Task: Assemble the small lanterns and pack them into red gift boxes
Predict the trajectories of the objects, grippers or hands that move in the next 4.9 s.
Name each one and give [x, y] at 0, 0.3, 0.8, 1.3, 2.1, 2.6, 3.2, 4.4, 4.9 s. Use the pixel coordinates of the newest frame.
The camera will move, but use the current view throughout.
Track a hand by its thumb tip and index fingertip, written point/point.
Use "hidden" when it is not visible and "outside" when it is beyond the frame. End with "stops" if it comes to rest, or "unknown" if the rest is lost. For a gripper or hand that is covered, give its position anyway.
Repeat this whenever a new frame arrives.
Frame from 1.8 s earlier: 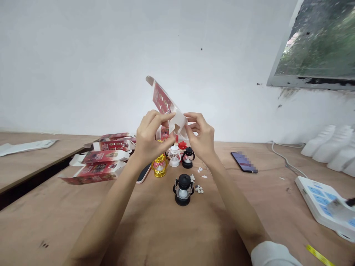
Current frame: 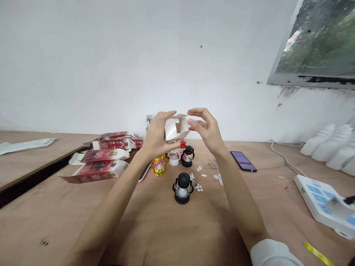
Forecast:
red gift box: [176, 128] [172, 131] [171, 132] [173, 137] [173, 137] [172, 134] [173, 133] [165, 125] [176, 139]
black mini lantern: [183, 188] [183, 188] [183, 188] [183, 188] [183, 188] [183, 188] [183, 188] [182, 189] [183, 154]
left hand: [182, 139]/[179, 115] [180, 137]/[174, 120] [178, 136]/[176, 128] [179, 140]/[177, 129] [184, 142]/[176, 127] [184, 144]/[172, 127] [186, 142]/[178, 125] [168, 139]/[159, 113] [176, 154]/[179, 131]
right hand: [187, 120]/[189, 114] [181, 127]/[183, 120] [181, 128]/[179, 124] [178, 134]/[182, 128] [178, 135]/[181, 130] [175, 135]/[177, 122] [177, 132]/[177, 121] [187, 190]/[180, 174] [198, 132]/[192, 129]

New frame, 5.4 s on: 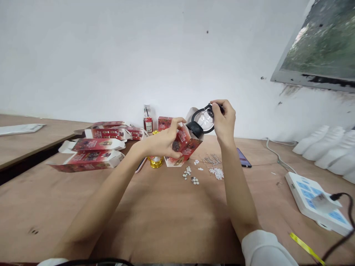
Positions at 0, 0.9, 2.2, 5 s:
red gift box: [178, 133] [184, 137] [180, 137] [184, 127]
gold mini lantern: [156, 159] [156, 159] [156, 159] [163, 153]
right hand: [214, 105]/[210, 105] [196, 114]/[189, 118] [182, 130]/[178, 110] [175, 157]/[174, 154]

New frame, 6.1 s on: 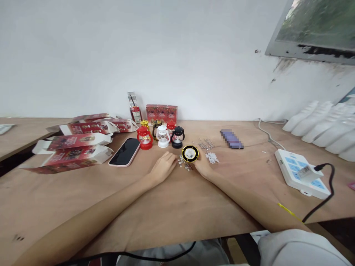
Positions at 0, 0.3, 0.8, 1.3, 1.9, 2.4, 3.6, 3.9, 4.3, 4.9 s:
gold mini lantern: [190, 154] [189, 154] [185, 156] [184, 157] [183, 158] [187, 153] [186, 159] [184, 162] stops
left hand: [177, 160]/[177, 161] [174, 156]/[177, 156] [176, 156]/[174, 154] [177, 157]/[175, 156] [177, 157]/[175, 156] [172, 154]/[171, 154] [168, 189]/[168, 190] [167, 187]/[166, 188] [164, 186]/[162, 189] [167, 181]/[166, 183]
right hand: [186, 158]/[187, 149] [188, 160]/[188, 151] [191, 160]/[189, 151] [194, 163]/[188, 153] [194, 164]/[187, 153] [190, 158]/[190, 151] [190, 163]/[187, 153] stops

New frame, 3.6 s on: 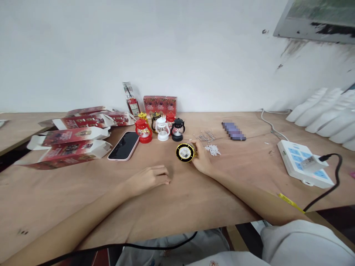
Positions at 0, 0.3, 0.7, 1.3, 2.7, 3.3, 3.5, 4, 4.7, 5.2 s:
gold mini lantern: [186, 152] [185, 154] [184, 155] [183, 156] [174, 166] [174, 166] [176, 168] [167, 174] [165, 167] [166, 167]
left hand: [169, 182]/[169, 183] [168, 180]/[167, 180] [165, 179]/[163, 182] [167, 174]/[167, 176] [162, 172]/[172, 170] [160, 172]/[174, 169] [167, 180]/[170, 167] [170, 177]/[172, 163] [167, 170]/[169, 157] [166, 169]/[169, 156]
right hand: [191, 156]/[188, 146] [190, 156]/[186, 146] [191, 157]/[186, 147] [192, 157]/[185, 148] [181, 169]/[177, 158] [180, 169]/[177, 158] [180, 171]/[175, 161] [182, 167]/[174, 156] [183, 160]/[183, 159] [183, 157]/[181, 158]

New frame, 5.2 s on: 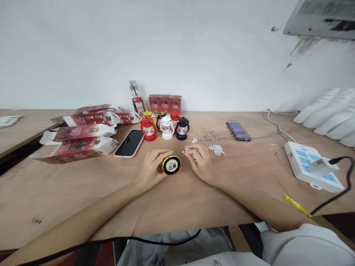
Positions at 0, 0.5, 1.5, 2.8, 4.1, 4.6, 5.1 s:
gold mini lantern: [170, 165] [175, 166] [170, 160] [172, 162] [169, 161] [164, 154] [165, 156]
left hand: [170, 166]/[174, 154] [177, 168]/[179, 155] [173, 164]/[172, 151] [174, 165]/[174, 153] [173, 164]/[169, 154] [166, 158]/[163, 149] [167, 159]/[164, 150]
right hand: [188, 155]/[185, 157] [182, 169]/[178, 170] [192, 154]/[191, 154] [188, 163]/[184, 165] [178, 183]/[174, 165] [198, 154]/[195, 143] [200, 156]/[195, 155]

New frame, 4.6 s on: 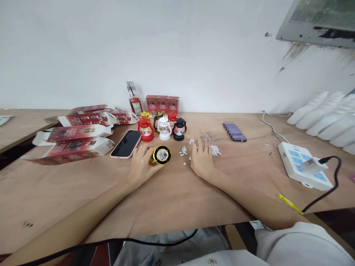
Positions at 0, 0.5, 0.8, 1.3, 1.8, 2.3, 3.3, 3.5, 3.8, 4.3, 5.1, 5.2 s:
gold mini lantern: [161, 155] [161, 157] [162, 157] [163, 159] [168, 167] [171, 172] [171, 171] [171, 171] [170, 171] [171, 170] [170, 172] [170, 173]
left hand: [162, 159]/[159, 150] [164, 160]/[161, 151] [165, 160]/[162, 151] [166, 162]/[164, 152] [170, 169]/[171, 156] [174, 173]/[176, 160] [173, 171]/[175, 160] [174, 172]/[175, 160] [174, 172]/[175, 160] [174, 172]/[175, 160] [173, 173]/[174, 162] [173, 173]/[174, 162]
right hand: [195, 155]/[192, 144] [197, 156]/[192, 156] [192, 153]/[189, 155] [192, 153]/[192, 153] [178, 166]/[178, 164] [175, 170]/[175, 171] [176, 170]/[175, 172] [175, 170]/[175, 171] [177, 169]/[175, 171] [177, 169]/[175, 171] [172, 172]/[173, 165] [172, 172]/[173, 166]

